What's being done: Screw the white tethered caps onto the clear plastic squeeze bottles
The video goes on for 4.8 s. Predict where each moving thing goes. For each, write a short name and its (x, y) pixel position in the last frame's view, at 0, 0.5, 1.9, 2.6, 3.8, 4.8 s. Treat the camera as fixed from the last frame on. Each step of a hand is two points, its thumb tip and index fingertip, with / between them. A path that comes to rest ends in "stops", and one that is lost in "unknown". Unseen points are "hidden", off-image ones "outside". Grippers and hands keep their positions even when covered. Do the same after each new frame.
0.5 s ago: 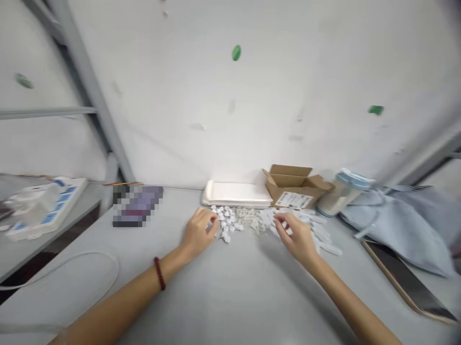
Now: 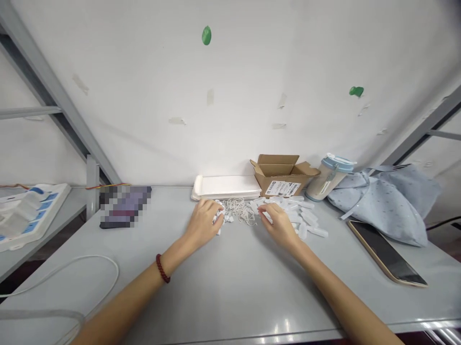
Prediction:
left hand: (220, 213)/(223, 212) (229, 229)/(235, 219) (231, 235)/(238, 229) (235, 241)/(251, 227) (245, 228)/(243, 216) (223, 229)/(216, 205)
right hand: (262, 213)/(257, 212) (260, 217)/(254, 215) (251, 216)/(246, 214) (252, 216)/(254, 213) (256, 215)/(255, 213) (266, 209)/(267, 209)

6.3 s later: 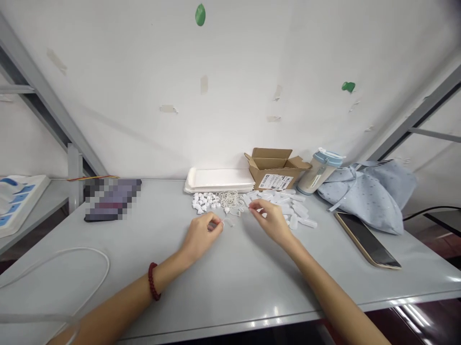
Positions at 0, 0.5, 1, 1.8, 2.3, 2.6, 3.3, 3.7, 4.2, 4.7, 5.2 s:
clear plastic squeeze bottle: hidden (259, 213) (245, 218) (234, 231) (236, 230) (238, 227) (232, 233) (232, 230) (232, 230) (230, 234) (193, 241)
white tethered cap: (222, 222) (220, 218) (223, 219) (227, 222) (231, 223) (234, 218) (227, 226) (230, 222) (232, 222) (228, 224) (197, 228)
left hand: (221, 223)/(221, 227) (219, 219)/(218, 218) (223, 220)/(223, 219) (224, 223)/(229, 223) (225, 229)/(234, 223) (225, 228)/(235, 223) (231, 227)/(228, 234) (229, 234)/(231, 214) (234, 240)/(236, 223) (230, 239)/(233, 221) (190, 250)/(200, 234)
right hand: (252, 210)/(248, 211) (264, 216)/(257, 209) (244, 220)/(243, 208) (232, 232)/(231, 221) (233, 229)/(231, 220) (236, 222)/(235, 219) (228, 235)/(230, 229) (230, 229)/(233, 224) (230, 228)/(234, 224) (232, 226)/(235, 227) (246, 210)/(249, 213)

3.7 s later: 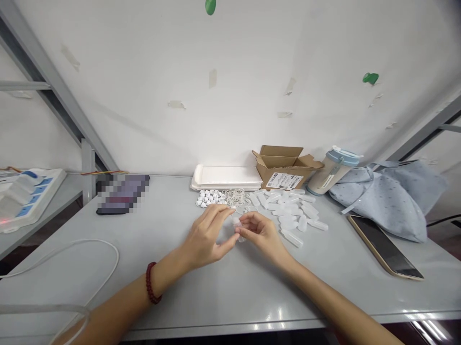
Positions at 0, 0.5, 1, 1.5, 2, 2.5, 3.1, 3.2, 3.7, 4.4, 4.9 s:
clear plastic squeeze bottle: (238, 229) (238, 229) (236, 233) (199, 238) (197, 240) (195, 240) (195, 240) (194, 241) (195, 242) (194, 247) hidden
white tethered cap: (236, 220) (238, 221) (234, 223) (203, 226) hidden hidden hidden hidden hidden hidden hidden
white tethered cap: hidden hidden hidden hidden hidden hidden hidden hidden hidden (214, 221) (222, 227)
left hand: (235, 233)/(238, 212) (240, 239)/(243, 223) (236, 239)/(240, 220) (196, 247)/(206, 232) (192, 254)/(203, 236) (190, 251)/(202, 235) (192, 253)/(203, 236) (191, 254)/(202, 237) (195, 255)/(204, 237) (215, 222)/(214, 226) (220, 225)/(221, 233)
right hand: (236, 228)/(240, 223) (237, 227)/(241, 223) (238, 225)/(241, 226) (254, 209)/(256, 212) (253, 210)/(255, 210) (253, 211)/(255, 210) (251, 221)/(245, 218) (250, 223)/(243, 217) (247, 224)/(241, 218) (257, 216)/(244, 215) (249, 218)/(243, 220)

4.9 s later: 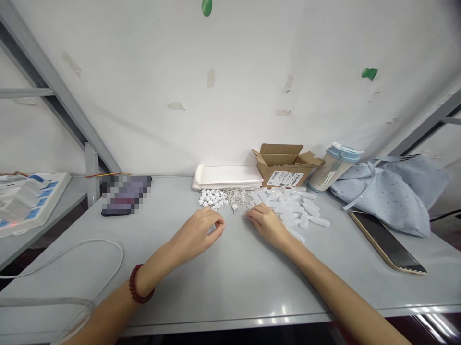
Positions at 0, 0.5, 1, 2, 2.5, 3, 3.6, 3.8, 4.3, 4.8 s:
clear plastic squeeze bottle: hidden hidden hidden (255, 204) (247, 204) (240, 216) (239, 224) (240, 226) (238, 226) (240, 220)
white tethered cap: (224, 225) (238, 227) (239, 232) (231, 225) (228, 216) (230, 216) (233, 218) (236, 218) (236, 217) (238, 211)
left hand: (222, 224)/(224, 232) (232, 232)/(238, 227) (235, 232)/(238, 235) (227, 224)/(229, 228) (225, 217)/(225, 219) (228, 217)/(228, 218) (229, 222)/(234, 218) (230, 224)/(238, 218) (229, 224)/(237, 217) (233, 232)/(242, 215)
right hand: (251, 216)/(245, 219) (242, 225)/(241, 227) (241, 236)/(239, 231) (251, 212)/(252, 203) (256, 208)/(253, 204) (246, 220)/(245, 214) (239, 235)/(245, 229) (237, 237)/(238, 224) (236, 234)/(233, 216) (239, 225)/(237, 212)

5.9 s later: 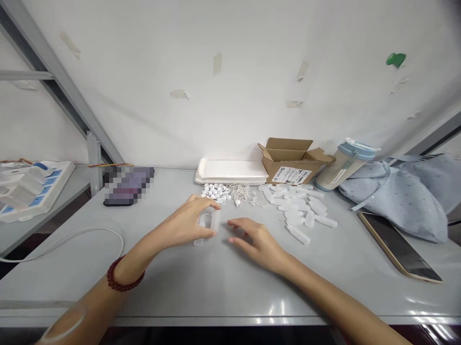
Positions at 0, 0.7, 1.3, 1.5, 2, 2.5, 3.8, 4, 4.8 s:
clear plastic squeeze bottle: (215, 221) (207, 232) (206, 234) (206, 234) (206, 231) (206, 232) (209, 233) stops
clear plastic squeeze bottle: (298, 234) (298, 234) (298, 234) (298, 234) (298, 234) (298, 234) (300, 234) (300, 234) (273, 213)
white tethered cap: (217, 210) (211, 223) (210, 223) (210, 223) (210, 222) (210, 221) hidden hidden hidden
left hand: (214, 231)/(220, 210) (204, 245)/(217, 226) (191, 242)/(211, 225) (192, 242)/(213, 223) (195, 243)/(215, 220) (199, 243)/(215, 218) (210, 243)/(221, 221) (227, 223)/(229, 210) (253, 198)/(254, 203)
right hand: (230, 239)/(225, 223) (222, 266)/(212, 241) (219, 275)/(208, 252) (218, 279)/(206, 250) (218, 275)/(207, 246) (220, 271)/(210, 244) (292, 228)/(300, 227) (295, 233)/(299, 231) (272, 217)/(276, 217)

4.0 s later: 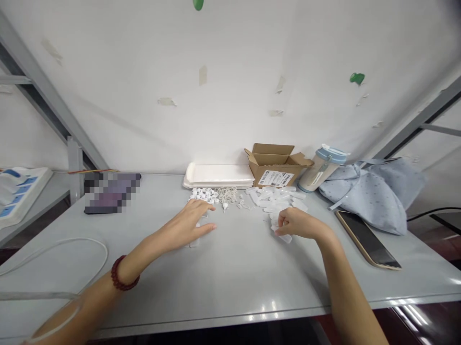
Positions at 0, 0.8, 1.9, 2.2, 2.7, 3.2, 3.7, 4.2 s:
clear plastic squeeze bottle: (283, 234) (258, 215) (235, 224) (232, 226) (236, 218) (235, 220) (233, 228) (229, 232)
left hand: (214, 226)/(216, 213) (240, 201)/(241, 206) (226, 217)/(232, 221) (227, 223)/(234, 225) (228, 227)/(238, 226) (228, 226)/(238, 221) (237, 234)/(240, 217) (234, 239)/(235, 219)
right hand: (279, 233)/(283, 231) (257, 219)/(261, 218) (233, 227)/(235, 229) (232, 229)/(233, 225) (236, 225)/(234, 210) (236, 223)/(233, 212) (235, 222)/(228, 215) (230, 225)/(224, 221)

